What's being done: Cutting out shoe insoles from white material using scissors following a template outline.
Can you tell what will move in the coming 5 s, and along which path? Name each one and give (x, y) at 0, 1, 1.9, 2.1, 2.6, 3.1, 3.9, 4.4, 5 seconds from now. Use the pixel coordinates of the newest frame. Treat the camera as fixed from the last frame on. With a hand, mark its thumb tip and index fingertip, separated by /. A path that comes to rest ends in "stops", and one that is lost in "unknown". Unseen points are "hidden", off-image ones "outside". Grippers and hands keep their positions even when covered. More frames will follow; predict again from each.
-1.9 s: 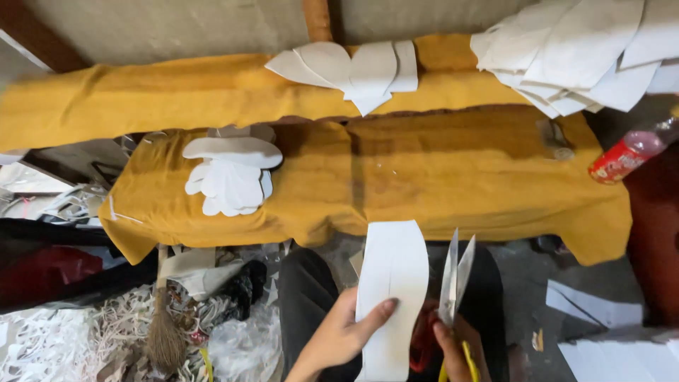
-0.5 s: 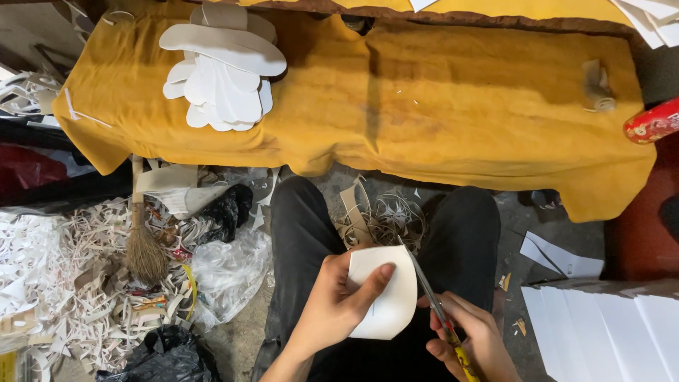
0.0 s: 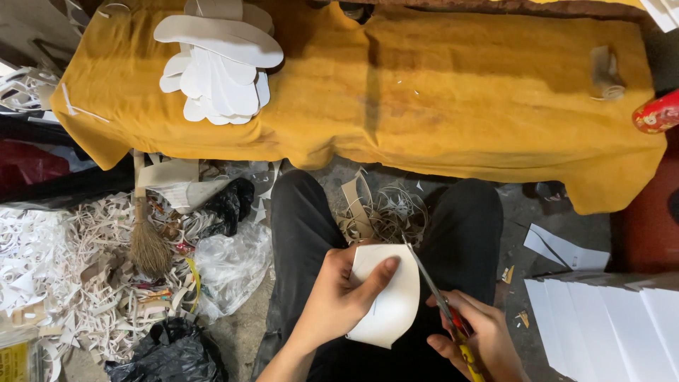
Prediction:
scissors with red and yellow handles: (443, 308) (449, 305) (460, 306) (466, 304) (473, 302) (452, 285) (432, 289) (434, 292) (440, 300)
white insole piece: (386, 296) (387, 298) (378, 308) (373, 311) (380, 282) (324, 265) (340, 247) (344, 241) (343, 221)
left hand: (396, 259)/(382, 283) (406, 271)/(396, 284) (412, 284)/(366, 286) (415, 286)/(381, 293) (345, 274)/(362, 273) (348, 309)/(347, 295) (398, 248)/(388, 244) (401, 246)/(389, 241) (395, 242)/(388, 242)
right hand: (424, 331)/(430, 309) (427, 349)/(436, 302) (437, 342)/(456, 301) (441, 348)/(460, 298) (443, 332)/(463, 290) (421, 305)/(438, 280) (401, 315)/(420, 279) (403, 313)/(424, 284) (406, 321)/(430, 290)

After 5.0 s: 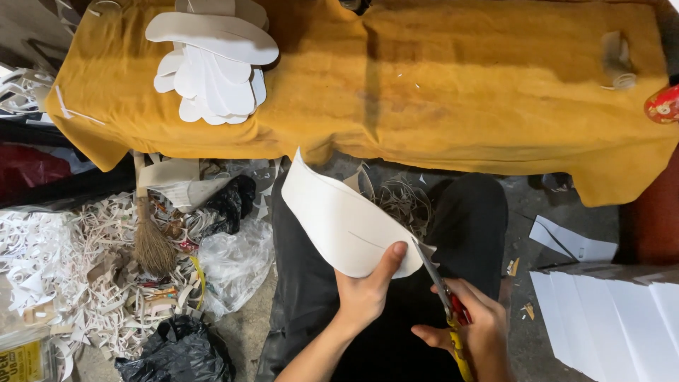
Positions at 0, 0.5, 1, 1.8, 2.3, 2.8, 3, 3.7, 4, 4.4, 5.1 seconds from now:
white insole piece: (345, 223) (346, 213) (332, 202) (376, 221) (343, 220) (347, 222) (352, 222) (375, 229) (374, 234) (383, 237) (388, 247)
left hand: (398, 245)/(391, 244) (403, 249)/(394, 240) (398, 247)/(394, 259) (410, 283)/(411, 270) (392, 258)/(385, 266) (393, 255)/(386, 256) (394, 256)/(387, 255) (386, 248)/(375, 273) (400, 257)/(387, 284) (390, 252)/(387, 276) (400, 262)/(379, 291)
right hand: (411, 322)/(435, 290) (414, 323)/(438, 291) (414, 327)/(436, 293) (424, 304)/(423, 287) (427, 338)/(423, 307) (418, 335)/(430, 315) (417, 337)/(433, 312) (421, 337)/(435, 317) (421, 339)/(432, 308) (419, 344)/(428, 312) (426, 335)/(428, 315)

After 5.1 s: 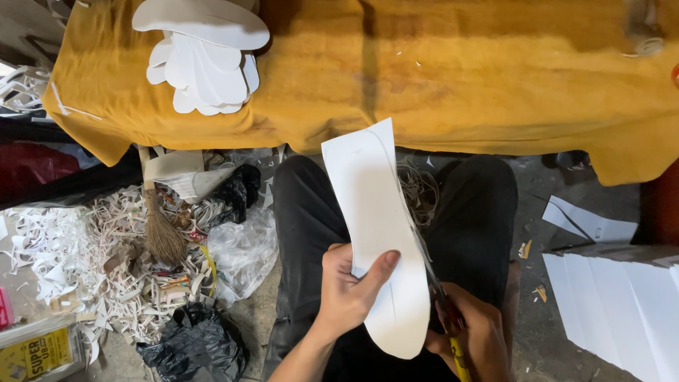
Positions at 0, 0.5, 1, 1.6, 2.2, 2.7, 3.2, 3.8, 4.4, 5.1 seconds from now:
scissors with red and yellow handles: (441, 300) (439, 302) (446, 308) (441, 310) (444, 314) (447, 308) (443, 303) (441, 290) (448, 292) (453, 292)
white insole piece: (382, 238) (382, 241) (394, 255) (389, 258) (398, 270) (404, 280) (402, 283) (397, 285) (386, 278) (367, 288)
left hand: (394, 253)/(373, 284) (380, 233)/(386, 240) (399, 243)/(383, 275) (395, 220)/(376, 252) (400, 233)/(382, 266) (408, 231)/(382, 263) (402, 226)/(383, 259) (404, 231)/(396, 253) (405, 242)/(384, 267) (396, 253)/(357, 275)
right hand: (427, 325)/(430, 304) (418, 322)/(424, 313) (435, 307)/(422, 306) (426, 319)/(423, 317) (437, 310)/(411, 308) (438, 308)/(422, 297) (440, 317)/(418, 305) (443, 299)/(428, 291) (424, 320)/(438, 290) (431, 323)/(447, 291)

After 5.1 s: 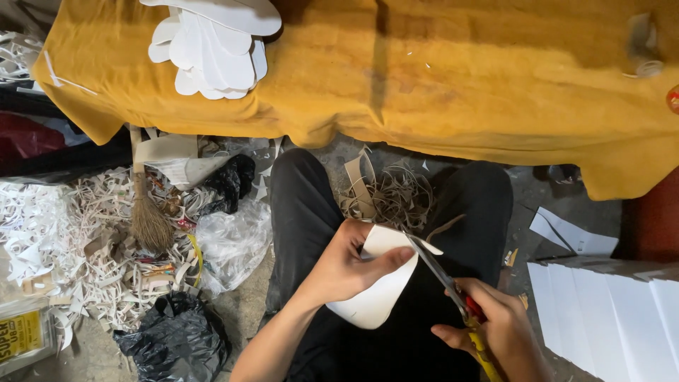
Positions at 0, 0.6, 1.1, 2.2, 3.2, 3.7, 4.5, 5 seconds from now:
scissors with red and yellow handles: (455, 295) (464, 295) (466, 290) (445, 274) (454, 280) (458, 284) (472, 280) (473, 282)
white insole piece: (382, 284) (371, 292) (368, 298) (360, 226) (324, 237) (346, 219) (349, 204) (358, 203)
left hand: (414, 251)/(372, 271) (411, 265)/(362, 268) (415, 269)/(372, 276) (397, 267)/(392, 221) (420, 246)/(409, 262) (412, 240)/(408, 245) (420, 253)/(420, 243) (414, 236)/(427, 229)
right hand: (432, 324)/(449, 293) (438, 325)/(461, 292) (439, 323)/(463, 288) (413, 296)/(435, 274) (418, 316)/(442, 283) (430, 320)/(452, 289) (444, 325)/(464, 280) (446, 326)/(464, 283)

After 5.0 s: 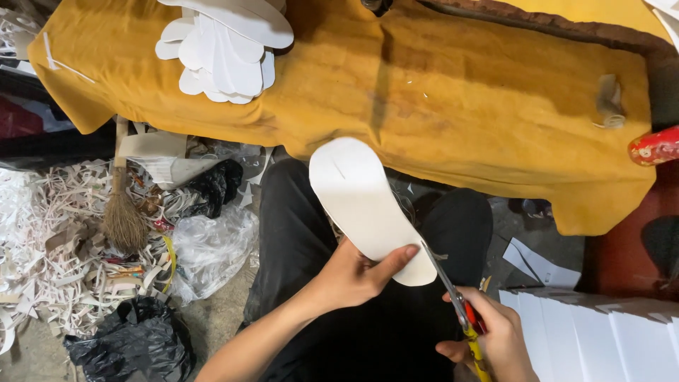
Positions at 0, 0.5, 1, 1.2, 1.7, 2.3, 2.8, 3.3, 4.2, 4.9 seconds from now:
scissors with red and yellow handles: (457, 301) (453, 304) (448, 305) (446, 307) (451, 288) (392, 270) (396, 257) (401, 244) (440, 250) (424, 302)
white insole piece: (367, 212) (374, 217) (363, 194) (369, 210) (354, 204) (278, 130) (225, 18) (229, 35) stops
white insole piece: hidden hidden hidden hidden hidden outside outside outside (407, 196) (369, 286)
left hand: (414, 249)/(426, 244) (413, 252)/(421, 253) (407, 240)/(405, 253) (405, 241)/(411, 256) (391, 247)/(394, 239) (286, 138)/(265, 105) (244, 16)/outside outside (374, 246)/(377, 219) (383, 257)/(386, 270)
right hand: (428, 344)/(448, 302) (423, 340)/(449, 306) (417, 338)/(442, 301) (417, 335)/(440, 304) (432, 289)/(426, 287) (390, 271)/(375, 276) unknown

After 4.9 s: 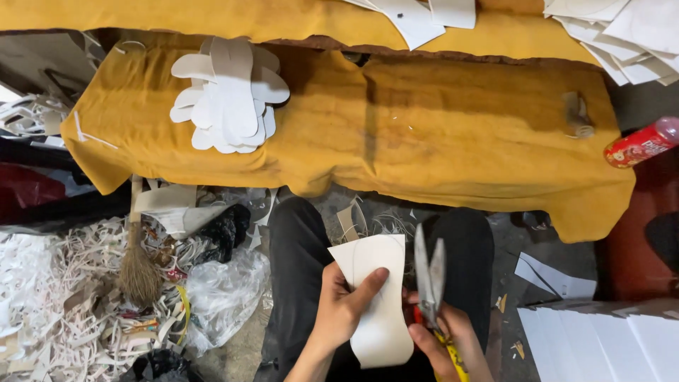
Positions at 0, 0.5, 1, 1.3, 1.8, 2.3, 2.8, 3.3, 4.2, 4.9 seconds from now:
scissors with red and yellow handles: (431, 312) (435, 322) (431, 320) (430, 321) (430, 320) (434, 321) (433, 323) (436, 324) (447, 329) (454, 325)
left hand: (386, 269)/(390, 281) (386, 279)/(392, 285) (389, 274)/(383, 289) (387, 270)/(382, 287) (388, 268)/(383, 287) (398, 269)/(382, 299) (401, 276)/(384, 303) (404, 283)/(381, 308) (408, 297)/(414, 302) (415, 301)/(424, 293)
right hand: (414, 328)/(414, 299) (415, 337)/(415, 311) (411, 344)/(416, 311) (405, 347)/(415, 326) (411, 348)/(424, 336) (409, 352)/(418, 311) (411, 355)/(418, 316) (415, 361)/(421, 318) (423, 370)/(434, 323) (428, 369)/(444, 314)

